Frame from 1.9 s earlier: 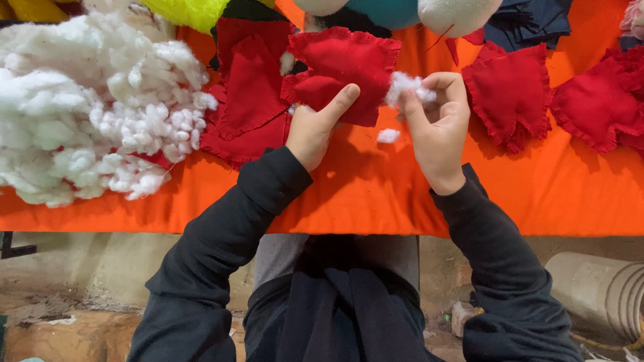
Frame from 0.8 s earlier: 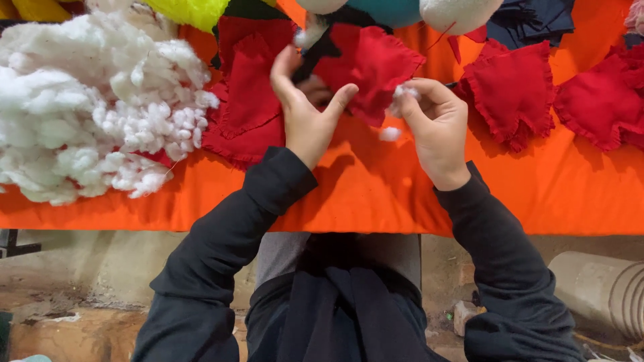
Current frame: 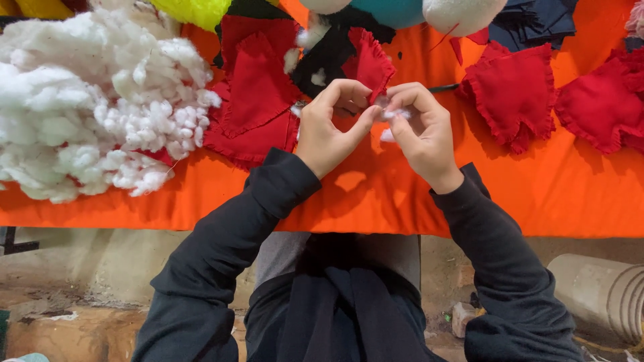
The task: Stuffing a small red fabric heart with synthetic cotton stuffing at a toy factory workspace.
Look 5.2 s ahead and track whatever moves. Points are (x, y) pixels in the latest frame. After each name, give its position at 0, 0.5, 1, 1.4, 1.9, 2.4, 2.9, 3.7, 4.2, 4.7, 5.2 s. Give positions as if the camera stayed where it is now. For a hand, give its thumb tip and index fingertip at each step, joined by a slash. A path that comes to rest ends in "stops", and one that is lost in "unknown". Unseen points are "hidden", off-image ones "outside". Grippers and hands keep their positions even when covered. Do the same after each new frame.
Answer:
red fabric heart pouch: (369, 66) (357, 59) (354, 59) (351, 62) (366, 65) (357, 81) (372, 95) (370, 101) (377, 101) (398, 101) (366, 102)
wad of white stuffing: (392, 111) (386, 100) (387, 104) (360, 107) (380, 107) (384, 118) hidden hidden hidden hidden hidden
left hand: (378, 109)/(369, 93) (361, 90)/(362, 87) (362, 94)/(361, 85) (358, 93)/(355, 87) (375, 109)/(376, 101) (379, 119)/(381, 113) (391, 139)/(395, 132) (398, 100)/(366, 100) (384, 105)/(372, 85) (351, 91)/(334, 69) (366, 93)/(364, 93)
right hand: (390, 115)/(389, 113) (390, 106)/(383, 99) (389, 105)/(411, 101) (370, 110)/(363, 102) (388, 106)/(388, 96) (383, 106)/(385, 106) (387, 100)/(382, 92) (365, 124)/(374, 97) (379, 108)/(392, 93) (431, 91)/(426, 106) (401, 100)/(402, 104)

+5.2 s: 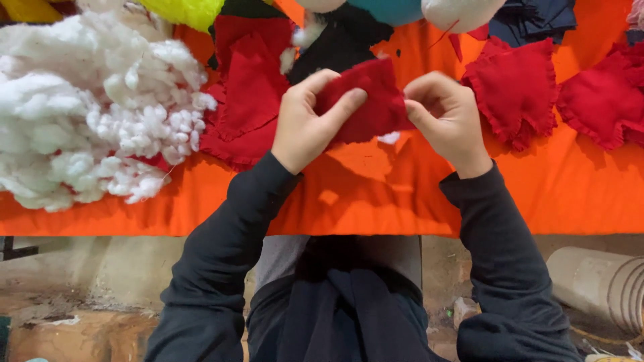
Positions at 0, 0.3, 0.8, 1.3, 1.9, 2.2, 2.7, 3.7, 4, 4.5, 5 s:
red fabric heart pouch: (365, 101) (363, 94) (369, 115) (365, 116) (276, 46) (326, 77) (366, 92) (367, 88) (380, 83) (372, 80) (389, 80)
left hand: (365, 93)/(363, 92) (357, 85)/(357, 83) (377, 110)/(380, 95) (373, 107)/(380, 95) (238, 43)/(216, 44) (315, 59)/(313, 55) (383, 110)/(372, 94) (385, 102)/(380, 105) (378, 111)/(375, 109) (372, 104)/(372, 101) (380, 109)/(380, 92)
right hand: (401, 98)/(402, 102) (412, 93)/(403, 86) (407, 98)/(397, 98) (384, 113)/(382, 97) (424, 74)/(419, 60) (393, 108)/(384, 87) (369, 122)/(381, 93) (386, 105)/(383, 93) (403, 92)/(402, 86) (381, 112)/(379, 109) (384, 107)/(386, 96)

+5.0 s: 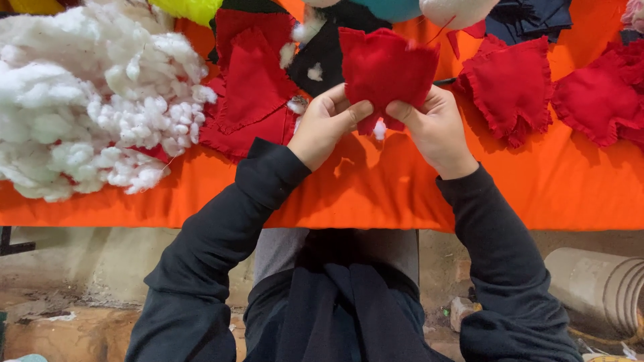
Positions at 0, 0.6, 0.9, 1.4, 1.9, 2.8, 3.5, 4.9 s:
red fabric heart pouch: (387, 75) (385, 80) (383, 78) (379, 79) (372, 93) (376, 132) (368, 116) (370, 105)
left hand: (378, 104)/(378, 87) (384, 108)/(384, 100) (380, 111)/(376, 99) (375, 102)/(371, 99) (373, 92)/(369, 81) (373, 106)/(371, 106) (377, 104)/(370, 73) (351, 96)/(370, 91)
right hand: (382, 102)/(384, 92) (379, 101)/(386, 111) (384, 100)/(373, 92) (377, 105)/(375, 95) (381, 93)/(375, 89) (377, 109)/(376, 112) (380, 103)/(382, 96) (394, 114)/(387, 110)

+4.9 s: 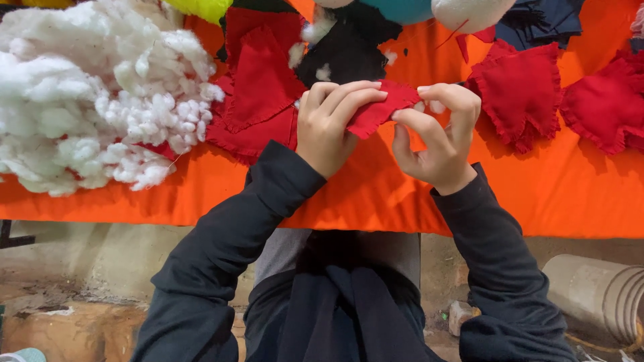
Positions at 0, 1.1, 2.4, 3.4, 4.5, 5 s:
red fabric heart pouch: (380, 108) (378, 114) (375, 129) (383, 103) (389, 109) (386, 117)
left hand: (361, 98)/(381, 93) (377, 117)/(377, 102) (391, 115)/(383, 107) (384, 100)/(379, 93) (388, 93)/(382, 98) (379, 99)/(382, 105)
right hand: (403, 117)/(396, 113) (381, 126)/(395, 122) (389, 123)/(395, 132) (401, 95)/(391, 86) (404, 90)/(403, 98) (387, 103)/(394, 107)

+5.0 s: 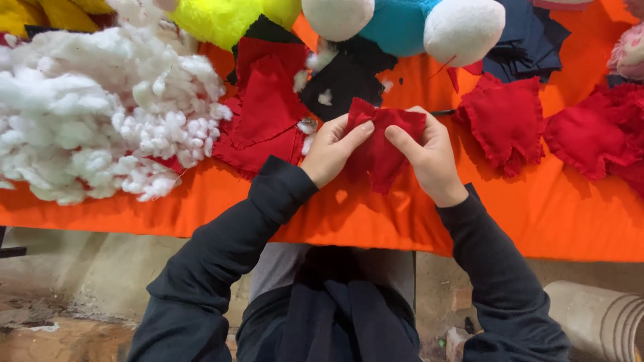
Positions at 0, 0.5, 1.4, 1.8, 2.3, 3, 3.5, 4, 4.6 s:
red fabric heart pouch: (383, 139) (390, 143) (386, 138) (386, 130) (383, 138) (390, 109) (389, 92) (400, 93) (394, 105)
left hand: (378, 122)/(380, 128) (378, 131)/(364, 134) (386, 126)/(386, 124) (395, 142)/(385, 110) (393, 140)/(387, 126) (386, 125)/(380, 113) (370, 110)/(368, 101) (371, 115)/(373, 105) (380, 119)/(380, 116)
right hand: (385, 126)/(391, 130) (392, 123)/(397, 127) (396, 121)/(396, 121) (400, 121)/(402, 123) (406, 119)/(397, 128) (390, 122)/(398, 101) (396, 118)/(403, 102) (389, 126)/(389, 115) (377, 144)/(375, 120)

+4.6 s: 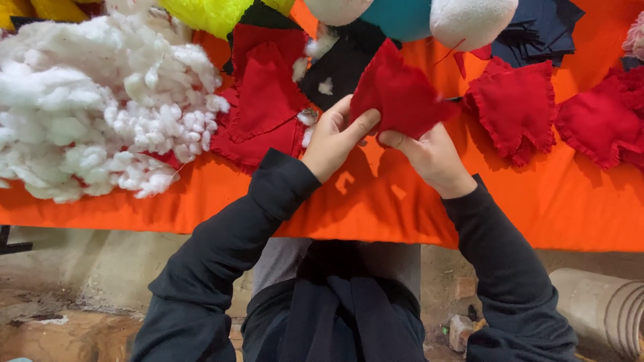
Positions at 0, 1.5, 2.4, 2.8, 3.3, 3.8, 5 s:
red fabric heart pouch: (399, 94) (384, 88) (394, 96) (400, 90) (394, 107) (398, 108) (411, 104)
left hand: (384, 109)/(384, 105) (374, 110)/(378, 112) (394, 121)/(389, 119) (388, 110)/(387, 106) (399, 137)/(393, 134) (390, 114)/(387, 108) (383, 116)/(389, 117)
right hand: (380, 136)/(379, 111) (387, 117)/(390, 103) (394, 112)/(394, 119) (391, 117)/(392, 118) (402, 108)/(405, 101) (395, 119)/(399, 108) (406, 108)/(409, 104)

